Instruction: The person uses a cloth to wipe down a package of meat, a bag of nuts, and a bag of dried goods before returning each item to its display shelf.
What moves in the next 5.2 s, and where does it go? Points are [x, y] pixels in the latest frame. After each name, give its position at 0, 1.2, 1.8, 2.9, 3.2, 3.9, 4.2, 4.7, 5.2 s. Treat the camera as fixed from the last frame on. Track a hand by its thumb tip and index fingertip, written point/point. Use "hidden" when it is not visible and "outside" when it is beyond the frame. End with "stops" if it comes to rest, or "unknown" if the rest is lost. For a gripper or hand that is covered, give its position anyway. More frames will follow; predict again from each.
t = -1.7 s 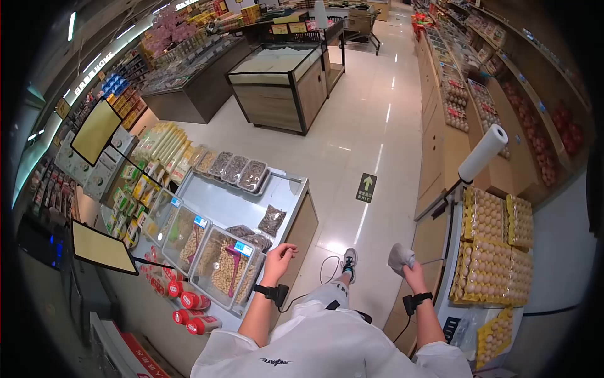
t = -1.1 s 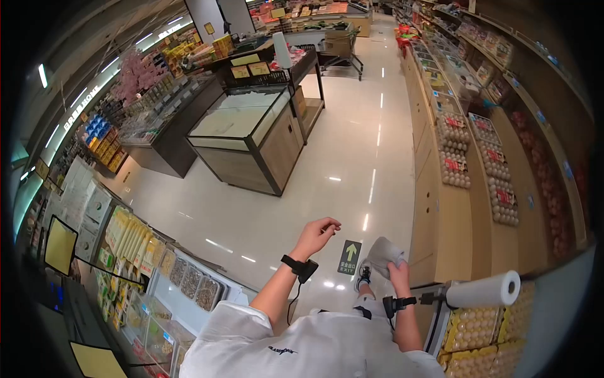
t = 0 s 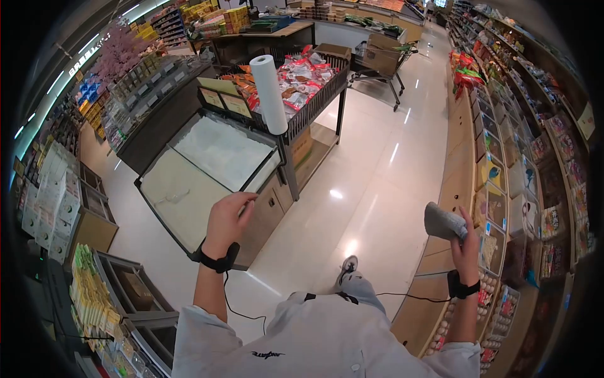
grey cloth: [444, 222] [338, 65] [319, 53] [305, 41] [305, 45] [302, 53] [300, 54] [304, 55] [308, 54]
red and white duck leg package: hidden [286, 87] [290, 83] [295, 49] [292, 49] [294, 54] [290, 59] [292, 68] [297, 73]
left hand: [252, 204]/[254, 198] [295, 85]/[274, 95] [289, 79]/[286, 86] [303, 52]/[297, 51] [295, 50]/[290, 50] [291, 56]/[292, 57] [286, 64]/[287, 63] [284, 73]/[283, 72] [286, 75]/[286, 76]
right hand: [454, 237]/[459, 207] [340, 62]/[334, 62] [322, 52]/[317, 53] [318, 46]/[307, 40] [317, 52]/[305, 43] [313, 59]/[301, 54] [312, 59]/[300, 56] [317, 57]/[305, 59] [309, 50]/[306, 54]

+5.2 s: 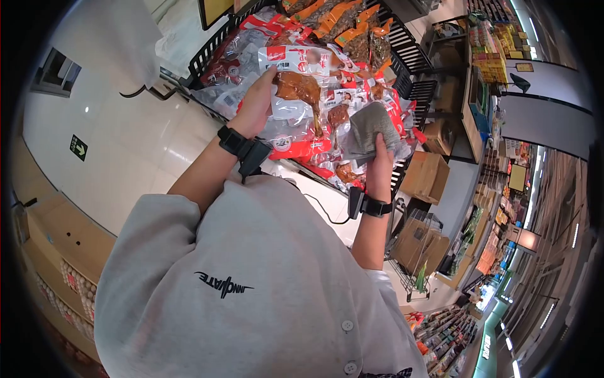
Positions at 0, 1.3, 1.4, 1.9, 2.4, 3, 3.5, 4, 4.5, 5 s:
grey cloth: [370, 130] [318, 121] [307, 129] [358, 124] [322, 157] [319, 167] [305, 141] [325, 131] [307, 154] [339, 167]
red and white duck leg package: [297, 97] [326, 98] [326, 105] [325, 144] [328, 118] [311, 108] [285, 92] [301, 99] [291, 93] [281, 92]
left hand: [277, 69]/[289, 73] [317, 143]/[321, 126] [313, 153]/[323, 132] [327, 166]/[335, 146] [310, 100]/[334, 115] [289, 85]/[314, 89] [284, 83]/[306, 81] [292, 106]/[279, 81] [280, 96]/[285, 76] [295, 132]/[301, 115]
right hand: [377, 134]/[373, 126] [324, 151]/[325, 113] [314, 156]/[300, 118] [345, 156]/[349, 119] [319, 193]/[305, 158] [325, 198]/[308, 166] [298, 167]/[317, 128] [312, 142]/[314, 125] [318, 145]/[314, 138] [356, 164]/[346, 157]

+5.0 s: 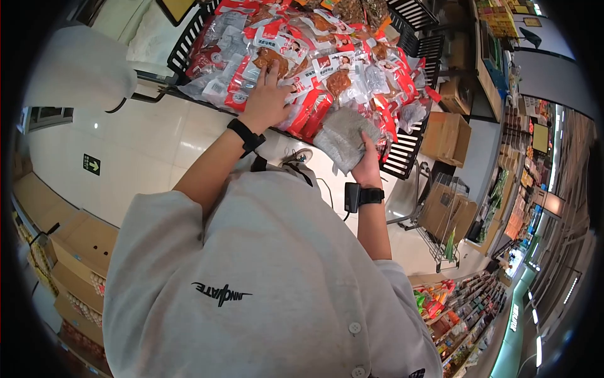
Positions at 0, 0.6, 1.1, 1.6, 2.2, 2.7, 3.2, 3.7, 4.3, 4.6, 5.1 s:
grey cloth: [344, 138] [373, 138] [397, 150] [408, 148] [416, 167] [419, 144] [413, 143] [387, 146] [384, 119] [324, 137] [315, 128]
left hand: [289, 107]/[293, 88] [345, 106]/[341, 107] [373, 121]/[360, 114] [410, 141]/[403, 141] [412, 139]/[405, 139] [416, 143]/[413, 136] [406, 142]/[411, 126] [373, 144]/[378, 130] [385, 105]/[384, 75] [320, 123]/[317, 116] [313, 117]/[329, 78]
right hand: [362, 133]/[351, 126] [394, 140]/[379, 130] [410, 162]/[398, 144] [409, 169]/[407, 149] [430, 160]/[433, 156] [433, 150]/[432, 142] [427, 147]/[430, 143] [405, 155]/[410, 149] [418, 129]/[411, 113] [354, 130]/[338, 121] [336, 139]/[355, 110]

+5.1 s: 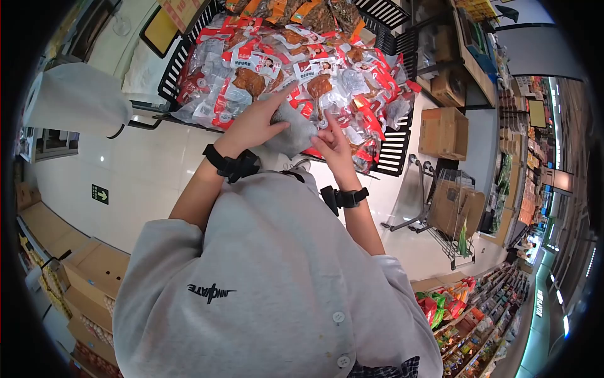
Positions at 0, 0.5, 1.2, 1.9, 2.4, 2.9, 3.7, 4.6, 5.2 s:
grey cloth: [291, 132] [305, 129] [305, 128] [150, 242] [113, 226] [144, 154] [161, 128] [258, 157] [353, 124]
left hand: [285, 122]/[294, 84] [286, 128]/[301, 111] [288, 106]/[290, 97] outside/[170, 293] outside/[176, 352] [135, 232]/[175, 168] [171, 99]/[177, 89] [264, 125]/[267, 120] [348, 102]/[341, 91]
right hand: [313, 140]/[329, 111] [323, 146]/[322, 128] [320, 134]/[316, 117] [515, 284]/[542, 264] unknown

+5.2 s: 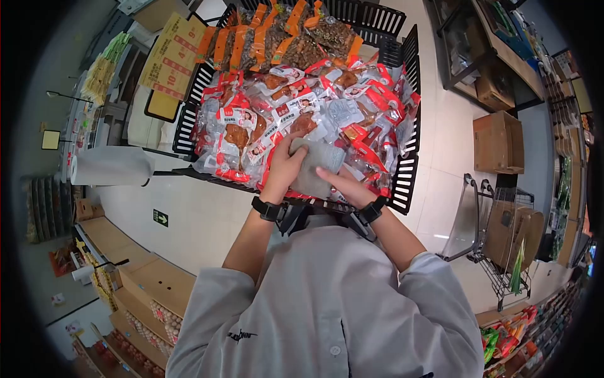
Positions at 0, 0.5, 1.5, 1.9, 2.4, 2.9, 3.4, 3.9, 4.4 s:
grey cloth: [316, 167] [326, 136] [340, 182] [347, 190] [353, 170] [326, 179] [329, 193] [346, 184] [332, 196]
red and white duck leg package: [304, 124] [302, 128] [355, 150] [365, 151] [355, 161] [308, 155] [261, 151] [327, 149] [296, 178]
left hand: [305, 145]/[302, 133] [286, 137]/[286, 135] [340, 195]/[343, 170] [343, 199]/[349, 166] [338, 203]/[342, 171] [301, 207]/[299, 162] [268, 196]/[255, 153] [317, 197]/[301, 163] [284, 184]/[285, 170]
right hand: [324, 166]/[313, 158] [328, 136]/[327, 131] [353, 202]/[340, 174] [356, 210]/[349, 186] [360, 194]/[349, 165] [346, 197]/[321, 181] [345, 204]/[326, 188] [333, 180]/[327, 162] [322, 194]/[317, 184]

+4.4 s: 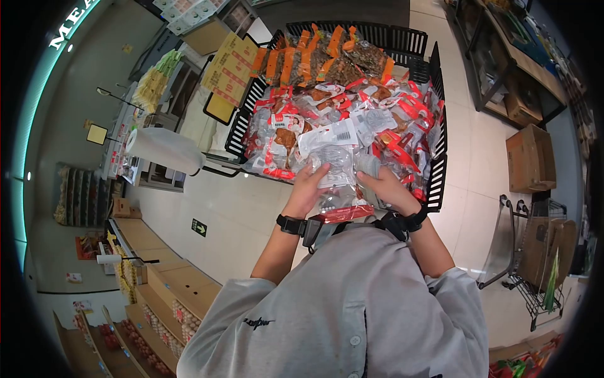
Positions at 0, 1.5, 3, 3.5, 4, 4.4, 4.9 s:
grey cloth: [368, 180] [369, 143] [367, 149] [385, 145] [340, 169] [334, 167] [345, 172]
red and white duck leg package: [337, 167] [352, 156] [353, 176] [342, 170] [318, 163] [320, 172] [328, 169]
left hand: [326, 164]/[327, 156] [355, 168]/[346, 145] [351, 180]/[346, 162] [337, 177]/[332, 160] [321, 163]/[334, 154] [301, 162]/[325, 156] [321, 166]/[322, 157]
right hand: [359, 175]/[355, 169] [366, 156]/[363, 145] [371, 170]/[363, 147] [378, 156]/[380, 139] [337, 180]/[332, 163] [342, 190]/[334, 159] [353, 161]/[340, 163]

